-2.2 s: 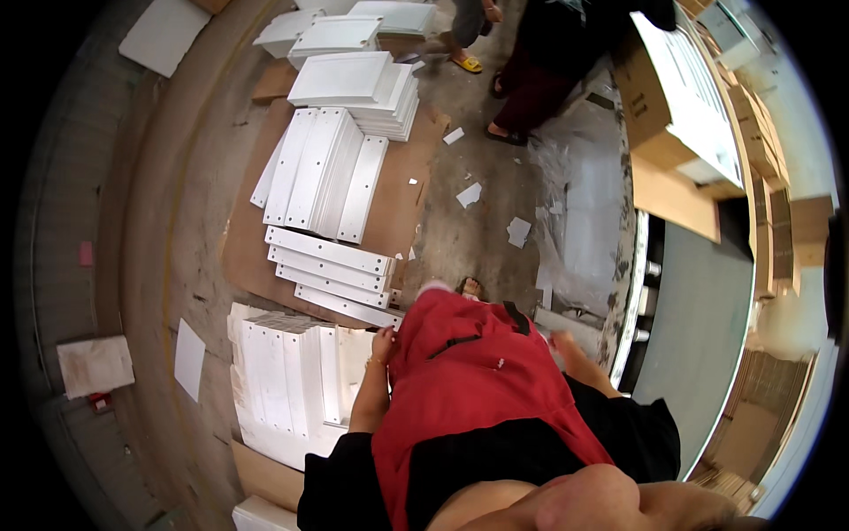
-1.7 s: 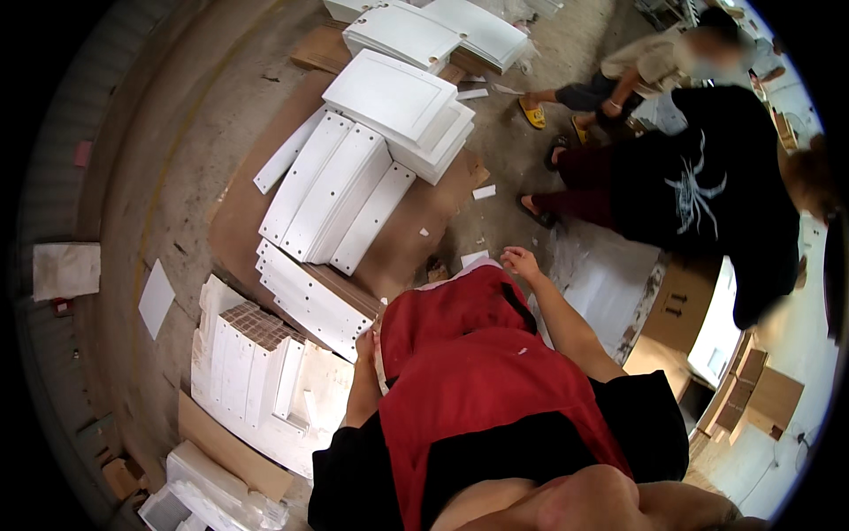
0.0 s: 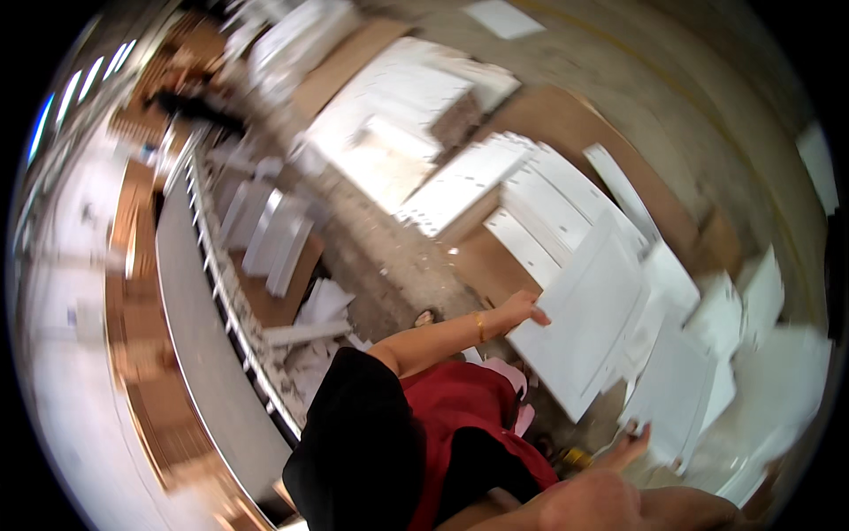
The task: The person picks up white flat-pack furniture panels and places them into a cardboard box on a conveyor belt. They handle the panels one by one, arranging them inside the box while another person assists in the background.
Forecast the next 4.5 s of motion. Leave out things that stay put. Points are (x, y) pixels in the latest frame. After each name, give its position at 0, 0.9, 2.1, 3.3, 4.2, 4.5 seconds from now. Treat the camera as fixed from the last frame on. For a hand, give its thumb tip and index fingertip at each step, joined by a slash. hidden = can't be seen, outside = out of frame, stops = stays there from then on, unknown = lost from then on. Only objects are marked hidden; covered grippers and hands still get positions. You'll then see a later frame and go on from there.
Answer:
white framed door panel: (586, 316) (200, 224) (189, 185) (178, 177) (166, 180) (166, 180)
white panel with four round holes: (671, 392) (362, 136) (227, 108) (178, 174) (190, 195) (194, 201)
left hand: (545, 321)/(549, 314) (227, 258)/(227, 254) (200, 202)/(201, 206) (205, 180)/(205, 186) (206, 181)/(202, 192) (206, 190)/(199, 209)
right hand: (643, 425)/(649, 421) (371, 143)/(384, 138) (239, 92)/(243, 90) (185, 163)/(186, 168) (199, 153)/(202, 158) (206, 154)/(209, 158)

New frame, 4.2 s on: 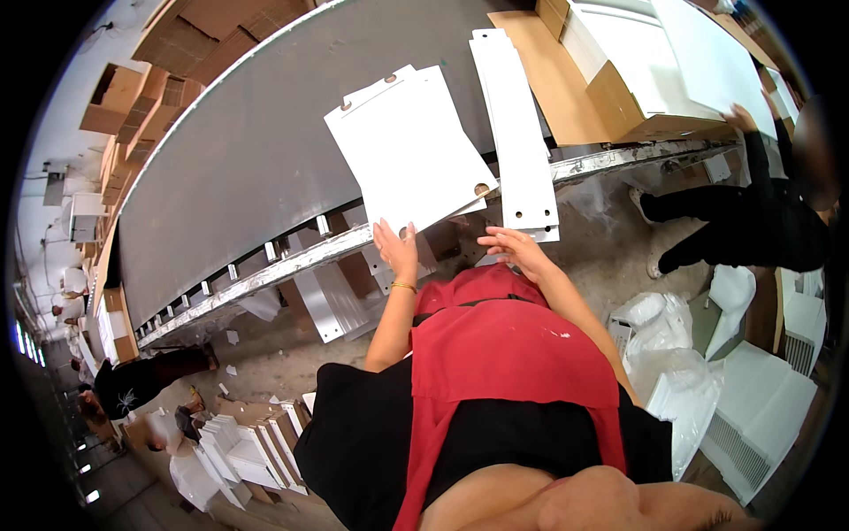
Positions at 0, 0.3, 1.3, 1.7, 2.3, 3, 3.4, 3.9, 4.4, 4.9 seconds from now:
white panel with four round holes: (409, 153) (400, 156) (394, 160) (381, 155) (598, 141) (644, 117) (519, 77) (349, 167) (333, 163) (333, 163)
bunch of long white slats: (515, 133) (515, 133) (515, 133) (515, 133) (515, 133) (515, 133) (515, 133) (515, 133) (460, 125) (469, 123)
left hand: (414, 225)/(381, 216) (395, 217)/(348, 198) (348, 159)/(342, 157) (311, 191)/(305, 181) (557, 231)/(534, 202) (612, 165)/(611, 159) (522, 122)/(503, 115) (323, 233)/(324, 221) (373, 184)/(360, 177) (468, 147)/(449, 148)
right hand: (498, 236)/(487, 231) (486, 252)/(479, 249) (433, 227)/(432, 230) (444, 211)/(443, 193) (656, 183)/(631, 175) (718, 161)/(700, 158) (592, 87)/(577, 92) (516, 179)/(516, 181) (483, 154)/(509, 161) (476, 150)/(482, 152)

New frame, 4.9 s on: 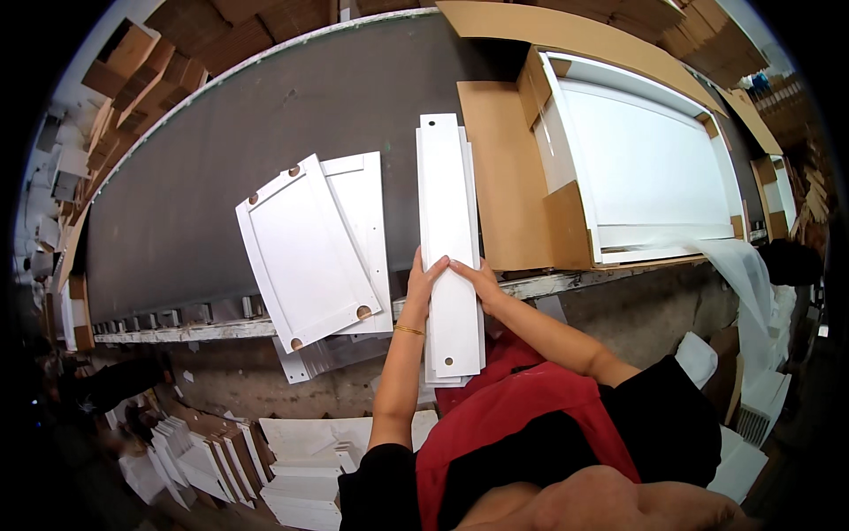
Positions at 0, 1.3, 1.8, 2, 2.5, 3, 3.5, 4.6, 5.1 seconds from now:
bunch of long white slats: (448, 246) (642, 116) (619, 104) (615, 100) (611, 99) (608, 98) (624, 123) (630, 132) (628, 130)
left hand: (444, 260)/(425, 247) (642, 109)/(639, 95) (628, 128)/(629, 115) (575, 131)/(560, 126) (548, 116)/(524, 116) (555, 106)/(523, 100) (578, 149)/(548, 138) (616, 147)/(593, 152) (601, 145)/(583, 151)
right hand: (452, 266)/(458, 258) (652, 114)/(632, 115) (631, 104)/(619, 122) (679, 121)/(673, 130) (675, 118)/(670, 122) (665, 101)/(665, 110) (676, 130)/(674, 137) (684, 145)/(674, 149) (675, 137)/(669, 142)

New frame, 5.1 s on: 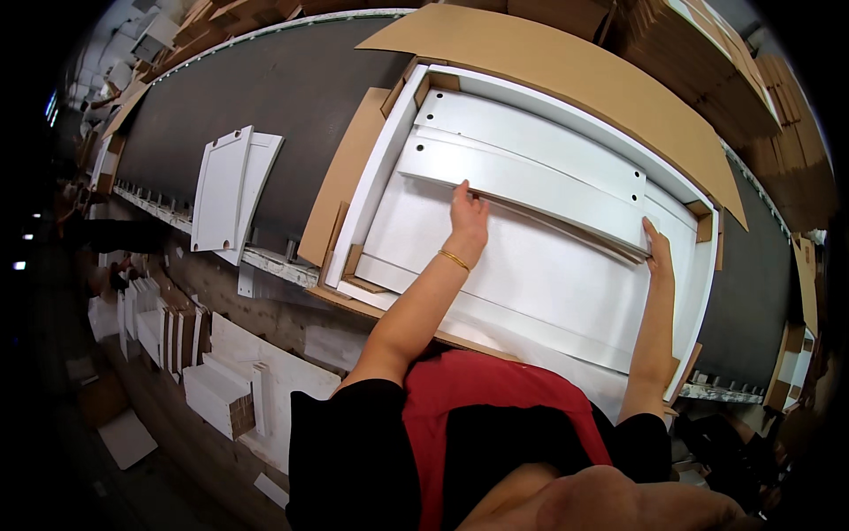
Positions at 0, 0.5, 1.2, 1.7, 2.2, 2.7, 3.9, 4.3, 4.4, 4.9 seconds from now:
white framed door panel: (252, 192) (252, 192) (252, 192) (252, 192) (252, 192) (252, 192) (252, 192) (252, 192) (241, 182) (235, 180)
bunch of long white slats: (531, 175) (518, 174) (520, 208) (512, 209) (514, 219) (501, 230) (480, 215) stops
left hand: (465, 180)/(465, 184) (468, 186)/(466, 181) (363, 271)/(362, 256) (372, 264)/(369, 254) (361, 266)/(354, 252) (383, 272)/(377, 258) (335, 268)/(324, 252) (207, 243)/(219, 240) (212, 231)/(227, 229) (202, 217)/(213, 211)
right hand: (645, 219)/(643, 226) (613, 212)/(646, 192) (529, 281)/(514, 229) (522, 269)/(510, 223) (506, 285)/(505, 248) (496, 315)/(488, 285) (630, 186)/(648, 187) (511, 193)/(526, 174) (367, 288)/(374, 266) (525, 401)/(533, 396)

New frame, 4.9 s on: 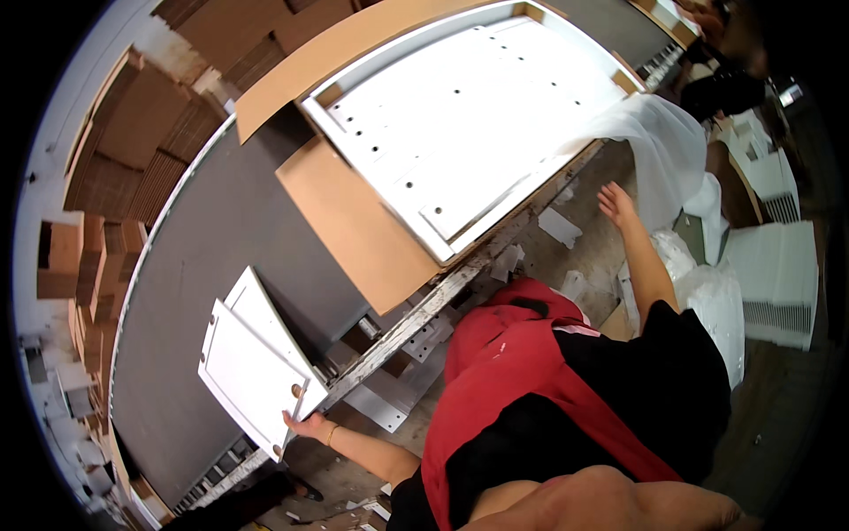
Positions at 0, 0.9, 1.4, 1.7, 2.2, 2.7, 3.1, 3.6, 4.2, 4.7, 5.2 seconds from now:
white framed door panel: (272, 342) (346, 282) (487, 93) (466, 113) (422, 137) (435, 137) (455, 166) (433, 146) (425, 132) (531, 74) (499, 77)
white panel with four round holes: (252, 378) (318, 367) (426, 118) (416, 127) (383, 158) (391, 156) (391, 121) (311, 162) (300, 228) (330, 206) (362, 169)
translucent white foam sheet: (659, 153) (481, 70) (516, 61) stops
left hand: (282, 412)/(283, 399) (482, 446)/(440, 433) (512, 202)/(500, 188) (492, 169)/(486, 166) (453, 207)/(428, 225) (378, 206)/(362, 225) (363, 154)/(363, 175) (287, 263)/(300, 259) (303, 326)/(315, 317) (306, 296)/(322, 293) (322, 226)/(338, 239)
right hand: (611, 183)/(608, 182) (397, 41)/(398, 36) (482, 71)/(489, 58) (457, 82)/(464, 75) (429, 99)/(432, 92) (425, 120)/(430, 107) (428, 68)/(423, 76) (439, 129)/(451, 111) (415, 99)/(429, 87) (519, 36)/(508, 35) (503, 54)/(495, 60)

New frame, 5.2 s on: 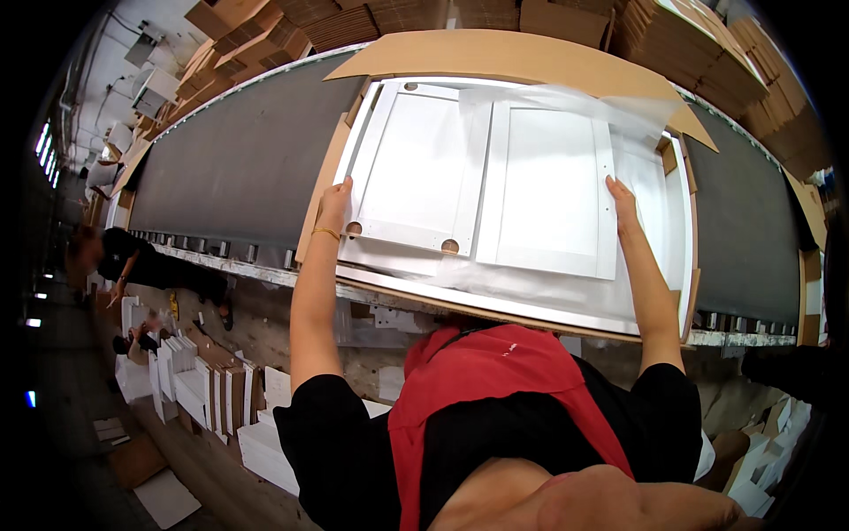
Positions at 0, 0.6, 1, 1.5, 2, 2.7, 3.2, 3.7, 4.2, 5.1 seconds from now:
white framed door panel: (550, 189) (516, 180) (405, 170) (394, 172) (381, 174) stops
white panel with four round holes: (418, 166) (341, 159) (236, 199) (371, 148) (588, 240) (505, 200) (489, 188) stops
translucent white foam sheet: (564, 179) (564, 179) (564, 179) (564, 179) (564, 179) (532, 105) (517, 171) stops
left hand: (348, 178)/(350, 196) (261, 193)/(269, 199) (190, 278)/(201, 271) (290, 215)/(303, 211) (473, 187)/(475, 160) (456, 54)/(468, 49) (396, 252)/(409, 210) (398, 254)/(404, 219) (401, 249)/(410, 226) (343, 228)/(316, 228)
right hand: (608, 177)/(600, 176) (583, 178)/(574, 175) (460, 155)/(456, 153) (467, 109)/(459, 108) (654, 239)/(642, 239) (575, 173)/(569, 176) (549, 172)/(560, 164) (543, 174)/(556, 157) (544, 174)/(555, 163) (534, 185)/(550, 165)

